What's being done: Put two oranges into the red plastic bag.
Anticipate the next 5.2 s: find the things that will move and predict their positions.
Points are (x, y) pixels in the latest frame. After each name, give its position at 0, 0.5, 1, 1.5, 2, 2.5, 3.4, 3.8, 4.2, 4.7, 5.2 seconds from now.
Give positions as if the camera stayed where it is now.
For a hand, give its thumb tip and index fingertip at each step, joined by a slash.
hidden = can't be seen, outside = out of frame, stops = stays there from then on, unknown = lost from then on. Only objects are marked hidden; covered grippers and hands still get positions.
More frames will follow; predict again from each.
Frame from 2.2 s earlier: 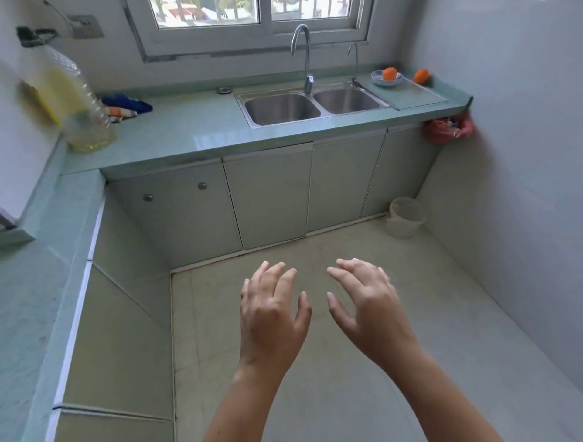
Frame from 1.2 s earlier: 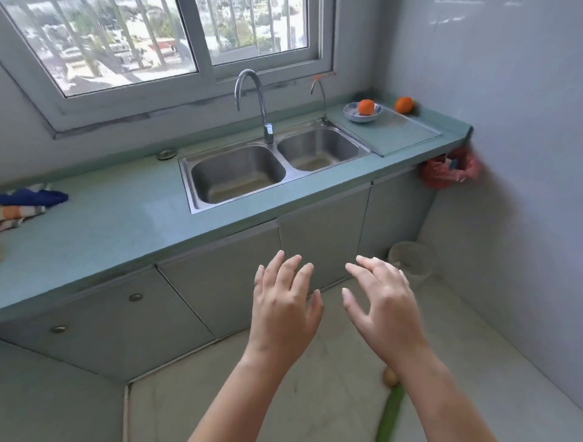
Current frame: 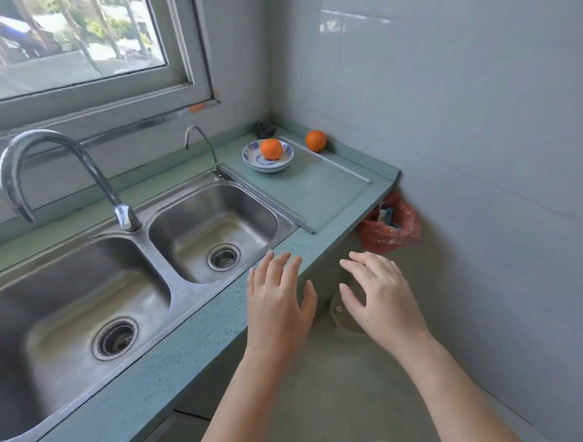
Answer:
small orange: (271, 149) (271, 149) (271, 149) (271, 149) (271, 149) (271, 149) (273, 145) (275, 141) (272, 131) (269, 123) (251, 137)
large orange: (316, 140) (316, 140) (316, 140) (316, 140) (316, 140) (316, 140) (315, 138) (315, 133) (317, 124) (302, 112) (286, 118)
left hand: (304, 280)/(295, 261) (250, 246)/(242, 235) (273, 168)/(266, 163) (285, 143)/(280, 137) (277, 153)/(273, 142) (279, 142)/(271, 137) (283, 145)/(271, 135) (284, 140)/(273, 129) (281, 131)/(271, 119) (280, 124)/(268, 109) (264, 137)/(249, 119)
right hand: (344, 282)/(344, 265) (293, 230)/(294, 220) (303, 162)/(303, 160) (321, 134)/(322, 133) (313, 145)/(315, 135) (309, 144)/(312, 132) (308, 146)/(311, 130) (307, 142)/(309, 123) (308, 135)/(312, 110) (293, 125)/(295, 97) (278, 135)/(277, 104)

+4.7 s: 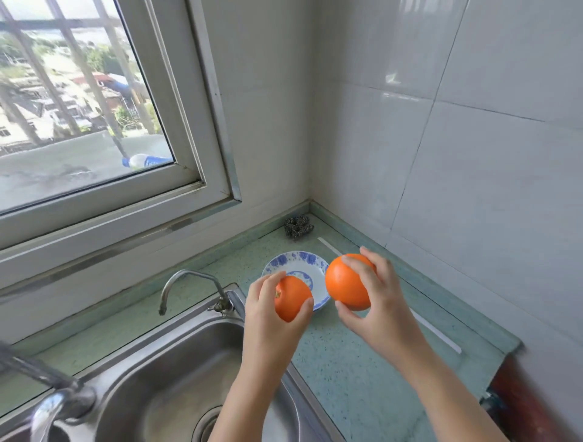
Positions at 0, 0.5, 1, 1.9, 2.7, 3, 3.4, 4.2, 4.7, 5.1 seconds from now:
small orange: (290, 299) (245, 365) outside hidden hidden hidden hidden hidden hidden hidden
large orange: (352, 282) (318, 348) outside hidden hidden hidden hidden hidden hidden hidden
left hand: (311, 300)/(291, 271) (272, 366)/(245, 325) outside unknown
right hand: (335, 301)/(341, 258) (299, 376)/(300, 318) outside unknown

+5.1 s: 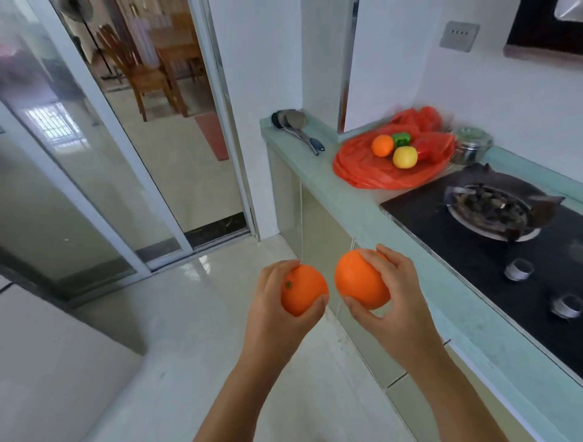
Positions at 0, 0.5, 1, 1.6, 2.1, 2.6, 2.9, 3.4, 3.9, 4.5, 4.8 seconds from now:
small orange: (303, 291) (293, 220) (268, 150) (283, 133) (343, 114) (366, 141) (367, 150) stops
large orange: (363, 279) (343, 207) (301, 139) (311, 119) (365, 115) (383, 147) (383, 153) stops
left hand: (328, 300)/(306, 266) (310, 221)/(293, 196) (277, 149)/(265, 130) (291, 131)/(283, 115) (349, 112)/(348, 100) (372, 137)/(373, 133) (373, 145)/(373, 143) (374, 147)/(377, 138) (370, 137)/(374, 133) (365, 115)/(373, 111) (353, 115)/(363, 115)
right hand: (341, 299)/(360, 248) (326, 221)/(340, 192) (291, 151)/(301, 126) (301, 130)/(311, 105) (354, 122)/(368, 105) (372, 149)/(389, 139) (371, 156)/(387, 147) (371, 154)/(391, 144) (376, 149)/(393, 140) (372, 119)/(386, 120) (357, 114)/(371, 117)

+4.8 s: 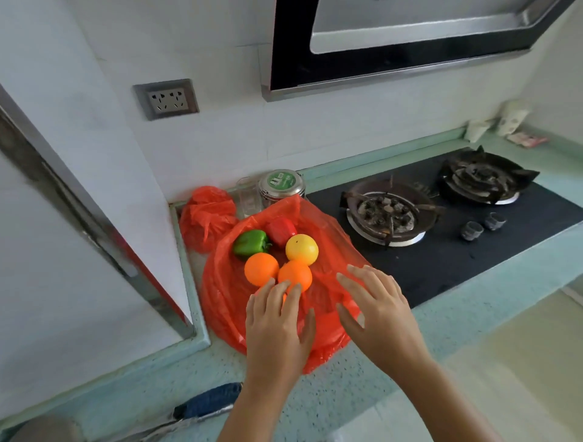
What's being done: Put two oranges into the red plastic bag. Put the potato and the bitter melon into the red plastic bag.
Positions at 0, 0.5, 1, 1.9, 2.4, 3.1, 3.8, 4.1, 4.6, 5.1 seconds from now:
left hand: (310, 307)/(298, 286) (379, 345)/(370, 317) outside outside outside outside unknown
right hand: (339, 300)/(338, 277) (416, 356)/(419, 323) outside unknown

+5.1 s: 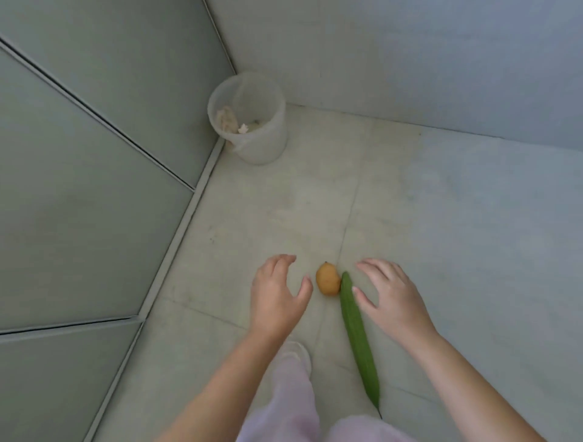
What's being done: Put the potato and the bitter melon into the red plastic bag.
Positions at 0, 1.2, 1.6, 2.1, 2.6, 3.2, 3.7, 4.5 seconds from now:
potato: (328, 279) (328, 279) (332, 274) (323, 274) (276, 267) (120, 131) hidden hidden
green bitter melon: (359, 340) (359, 340) (358, 331) (360, 314) (345, 284) (309, 207) hidden hidden
left hand: (307, 274)/(295, 261) (337, 290)/(327, 262) (341, 283)/(331, 260) (332, 282)/(321, 259) (287, 275)/(269, 252) (129, 140)/(96, 89) unknown
right hand: (356, 285)/(357, 269) (341, 306)/(350, 278) (345, 304)/(350, 278) (344, 287)/(350, 258) (324, 260)/(328, 228) (248, 139)/(237, 47) unknown

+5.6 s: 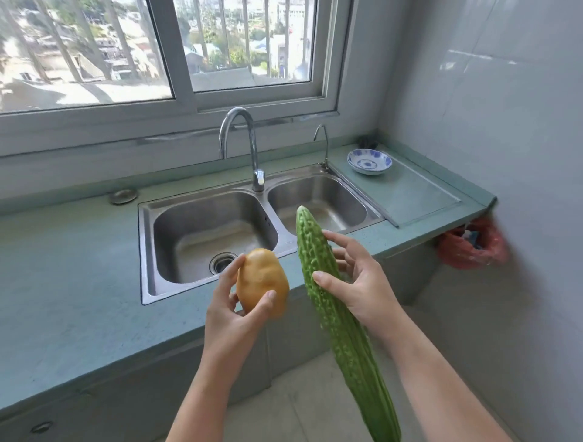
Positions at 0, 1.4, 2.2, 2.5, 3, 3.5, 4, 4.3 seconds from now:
potato: (262, 283) outside hidden hidden hidden hidden hidden hidden
green bitter melon: (344, 328) (183, 428) hidden hidden hidden hidden hidden hidden
left hand: (277, 297)/(251, 254) outside unknown
right hand: (314, 276)/(319, 233) outside unknown

